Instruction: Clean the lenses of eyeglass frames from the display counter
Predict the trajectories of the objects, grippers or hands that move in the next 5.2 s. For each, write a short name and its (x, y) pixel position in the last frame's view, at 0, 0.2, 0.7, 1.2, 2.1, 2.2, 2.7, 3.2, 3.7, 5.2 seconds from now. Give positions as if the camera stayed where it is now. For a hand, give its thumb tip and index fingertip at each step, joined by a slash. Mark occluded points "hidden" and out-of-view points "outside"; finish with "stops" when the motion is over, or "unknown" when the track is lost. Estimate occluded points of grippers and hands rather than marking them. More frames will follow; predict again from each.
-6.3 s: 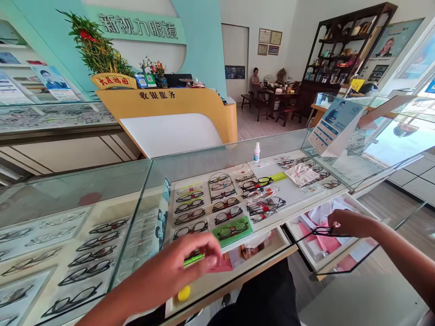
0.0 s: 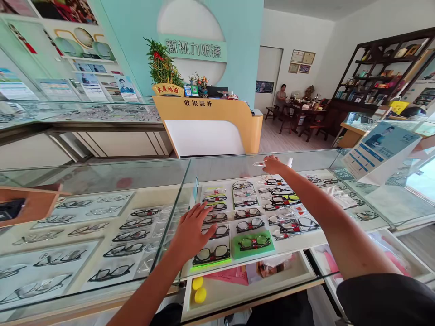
small white spray bottle: (290, 163) (290, 163) (288, 167) (262, 168) (200, 209) stops
thin black eyeglasses: (275, 182) (275, 182) (275, 182) (275, 182) (275, 182) (275, 182) (275, 182) (274, 177) (269, 171) (271, 169)
black eyeglasses with red tag: (284, 199) (284, 199) (284, 199) (284, 199) (284, 199) (284, 199) (284, 195) (278, 187) (271, 179) (273, 176)
large black eyeglasses with red tag: (297, 225) (297, 225) (297, 225) (297, 225) (297, 225) (297, 225) (297, 225) (297, 225) (297, 225) (279, 195)
left hand: (214, 222)/(213, 208) (214, 222)/(213, 208) (215, 221)/(213, 208) (215, 222)/(213, 207) (208, 214)/(203, 210) (209, 214)/(203, 210) (209, 215)/(204, 212) stops
right hand: (263, 168)/(263, 166) (264, 169)/(265, 168) (282, 156)/(290, 149) (260, 163)/(263, 162) (288, 193)/(287, 190) (292, 198)/(290, 194) (290, 194)/(287, 194) (284, 187)/(281, 186) (277, 179)/(274, 178) (283, 193)/(280, 194)

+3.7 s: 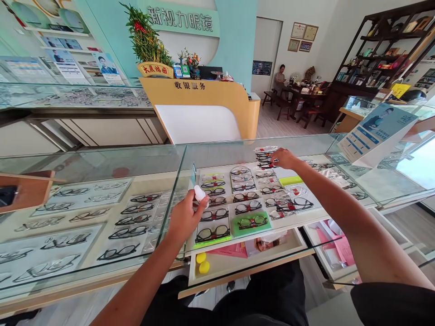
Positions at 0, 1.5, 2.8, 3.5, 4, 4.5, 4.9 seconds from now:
small white spray bottle: (199, 193) (200, 194) (179, 190) stops
white drawer of pink and white cloths: (338, 243) (338, 243) (344, 229) (339, 220) (335, 214) stops
large black eyeglasses with red tag: (294, 205) (275, 179) stops
left hand: (206, 197)/(202, 196) (207, 198)/(202, 197) (176, 209)/(164, 194) (234, 276)/(233, 276) (307, 192)/(301, 195) (324, 170)/(319, 165) (323, 173)/(320, 167)
right hand: (273, 163)/(270, 163) (279, 176)/(276, 178) (386, 210)/(412, 224) unknown

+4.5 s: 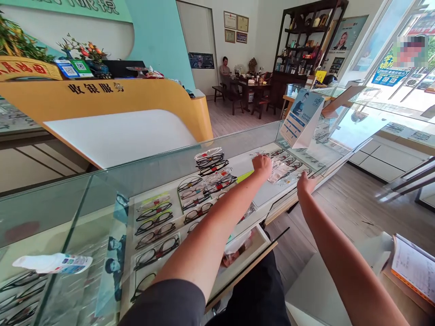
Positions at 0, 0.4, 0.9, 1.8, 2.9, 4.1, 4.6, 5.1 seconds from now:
pale cleaning cloth with red print: (279, 170) (278, 170) (278, 171) (154, 212) (145, 227) (161, 213) (150, 231) (132, 254)
left hand: (269, 164)/(265, 159) (269, 166)/(266, 160) (271, 166)/(269, 160) (159, 196)/(152, 196) outside/(203, 303) (177, 220)/(171, 198) (162, 242)/(157, 214) (150, 273)/(149, 235)
right hand: (304, 173)/(307, 176) (304, 173)/(308, 176) (302, 172)/(307, 175) (306, 175)/(309, 175) (298, 181)/(298, 176) unknown

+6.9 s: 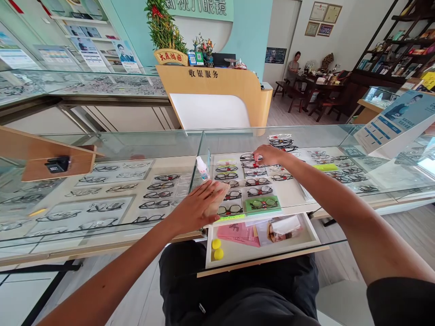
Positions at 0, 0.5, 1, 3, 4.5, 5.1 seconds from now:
dark-armed eyeglasses: (282, 176) (282, 176) (282, 176) (279, 176) (251, 145) (247, 144)
right hand: (258, 165)/(256, 163) (255, 206)/(255, 209) (277, 186)/(276, 187) (280, 179)/(281, 176) (256, 145)/(256, 148) (253, 149)/(251, 148)

